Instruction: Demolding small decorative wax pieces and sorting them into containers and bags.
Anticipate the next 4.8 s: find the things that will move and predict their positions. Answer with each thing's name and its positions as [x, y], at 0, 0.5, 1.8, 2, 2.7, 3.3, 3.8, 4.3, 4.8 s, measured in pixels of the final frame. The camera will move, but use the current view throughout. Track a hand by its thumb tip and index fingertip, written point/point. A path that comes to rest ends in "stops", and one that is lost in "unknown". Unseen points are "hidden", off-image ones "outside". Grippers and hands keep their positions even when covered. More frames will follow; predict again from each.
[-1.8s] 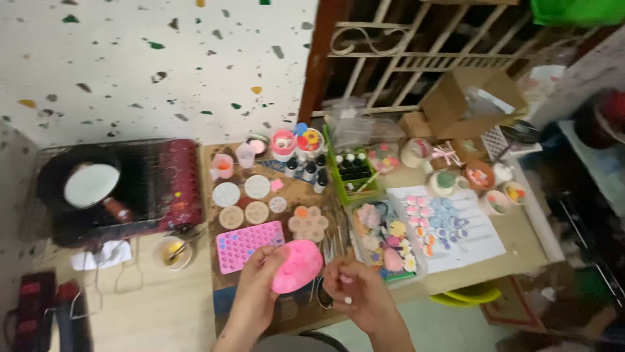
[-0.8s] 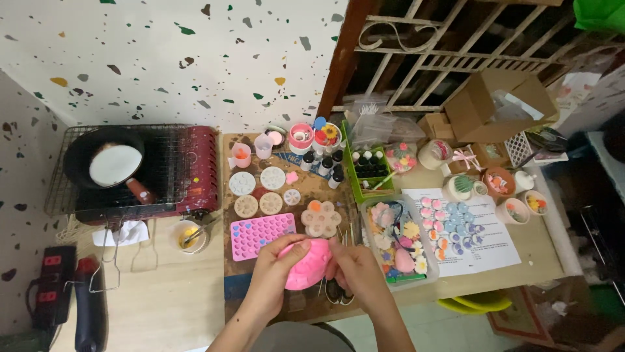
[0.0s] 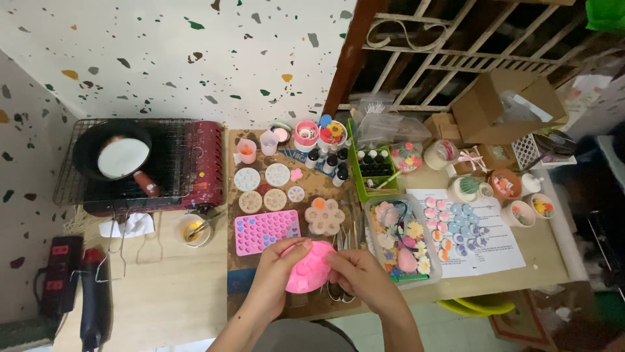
pink oval silicone mold: [310, 267] [309, 266] [308, 256] [294, 238] [311, 250] [314, 251] [312, 255] [303, 245] [305, 243]
left hand: [306, 245]/[313, 243] [305, 245]/[311, 244] [307, 246]/[309, 234] [288, 233]/[282, 217] [317, 241]/[304, 233] [318, 241]/[309, 228] [320, 242]/[312, 231] [307, 231]/[305, 227] [311, 233]/[301, 221]
right hand: [330, 258]/[333, 280] [336, 259]/[337, 280] [346, 252]/[336, 243] [360, 247]/[354, 249] [339, 250]/[332, 268] [325, 250]/[325, 261] [331, 254]/[333, 275] [361, 263]/[341, 277] [327, 246]/[316, 273]

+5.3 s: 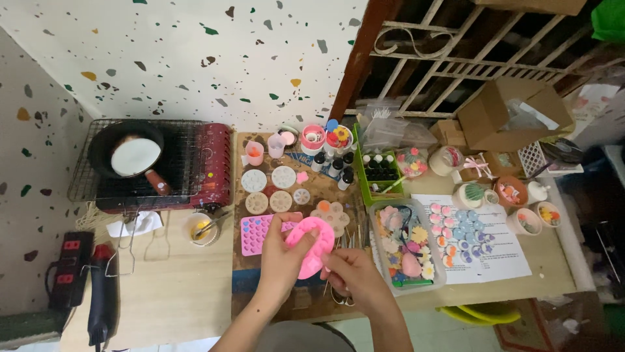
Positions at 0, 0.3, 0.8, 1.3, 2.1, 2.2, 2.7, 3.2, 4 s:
pink oval silicone mold: [310, 246] [303, 237] [299, 231] [308, 235] [311, 237] [309, 233] [297, 222] [299, 221] [311, 234]
bunch of small pink wax pieces: [350, 276] [349, 275] hidden hidden hidden hidden [338, 263] hidden hidden
left hand: [314, 233]/[303, 218] [304, 230]/[295, 216] [299, 232]/[290, 212] [308, 237]/[287, 212] [309, 234]/[293, 215] [307, 232]/[299, 216] [282, 228]/[287, 218] [293, 230]/[285, 214] [303, 241]/[295, 222]
right hand: [327, 257]/[326, 276] [348, 243]/[323, 259] [335, 256]/[325, 264] [323, 244]/[319, 269] [324, 260]/[322, 276] [327, 258]/[319, 271] [340, 269]/[324, 266] [319, 247]/[309, 252] [308, 258]/[320, 266]

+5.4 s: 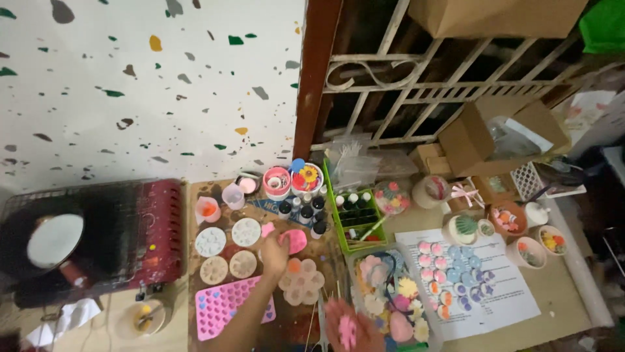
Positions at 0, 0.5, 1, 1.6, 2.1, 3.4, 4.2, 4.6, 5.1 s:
pink oval silicone mold: [293, 241] [298, 255] stops
bunch of small pink wax pieces: [348, 330] [303, 347] outside outside outside outside outside outside outside
left hand: [287, 239]/[283, 241] [291, 310]/[325, 302] outside/[296, 346] outside outside outside outside/[285, 348] outside/[273, 342] outside/[262, 346]
right hand: [365, 314]/[344, 305] [350, 347]/[316, 320] outside outside outside outside outside [343, 329]/[344, 335] [328, 343]/[340, 346]

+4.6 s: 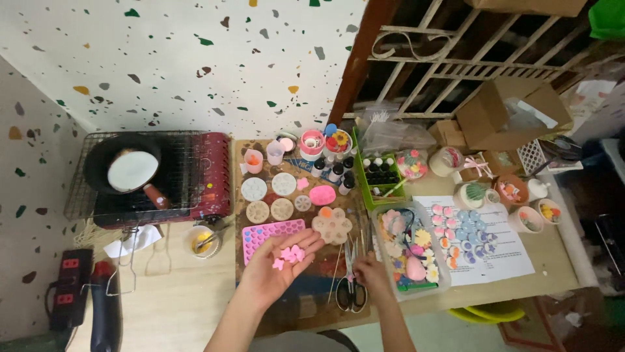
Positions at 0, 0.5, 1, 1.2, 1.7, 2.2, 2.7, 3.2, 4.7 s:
bunch of small pink wax pieces: [290, 256] [286, 260] [294, 257] [297, 258] [296, 261] [297, 263] [319, 271] [330, 275] [311, 248]
left hand: [282, 238]/[312, 232] [274, 242]/[302, 237] [270, 236]/[310, 230] [273, 236]/[313, 229] [288, 242]/[315, 230] [292, 244]/[319, 233] [312, 272]/[325, 269] [251, 287]/[261, 281] outside/[193, 345]
right hand: [356, 259]/[357, 264] [342, 273]/[351, 277] [344, 267]/[349, 273] [352, 251]/[352, 259] [342, 248]/[339, 238] [306, 269]/[311, 258] [320, 262]/[305, 264] [329, 263]/[325, 262] [328, 243]/[325, 243]

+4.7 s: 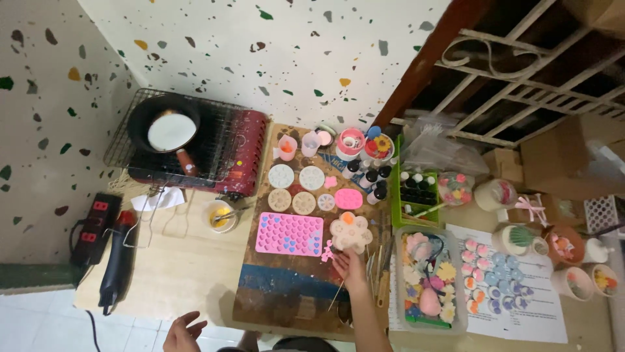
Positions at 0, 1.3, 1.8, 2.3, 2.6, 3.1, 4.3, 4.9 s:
small metal spoon: [228, 214] [228, 214] [228, 214] [228, 214] [228, 214] [219, 226] [243, 229] [308, 228]
small cup of yellow wax: [221, 216] [221, 216] [211, 218] [208, 224] [209, 223] [209, 222] [203, 215] [203, 215]
left hand: [177, 319]/[194, 312] [254, 256]/[253, 245] [221, 234]/[194, 207] [216, 230]/[197, 209] [216, 232]/[200, 213] [219, 232]/[203, 213] [208, 214]/[211, 211] [207, 220]/[205, 217]
right hand: [346, 248]/[343, 246] [282, 263]/[274, 260] unknown

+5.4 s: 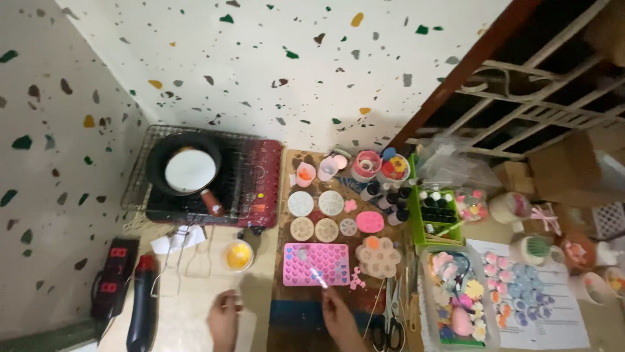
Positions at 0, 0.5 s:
small metal spoon: [314, 272] [343, 297]
left hand: [237, 294]/[242, 292] [343, 310]/[342, 306]
right hand: [335, 293]/[331, 288] [336, 325]/[335, 319]

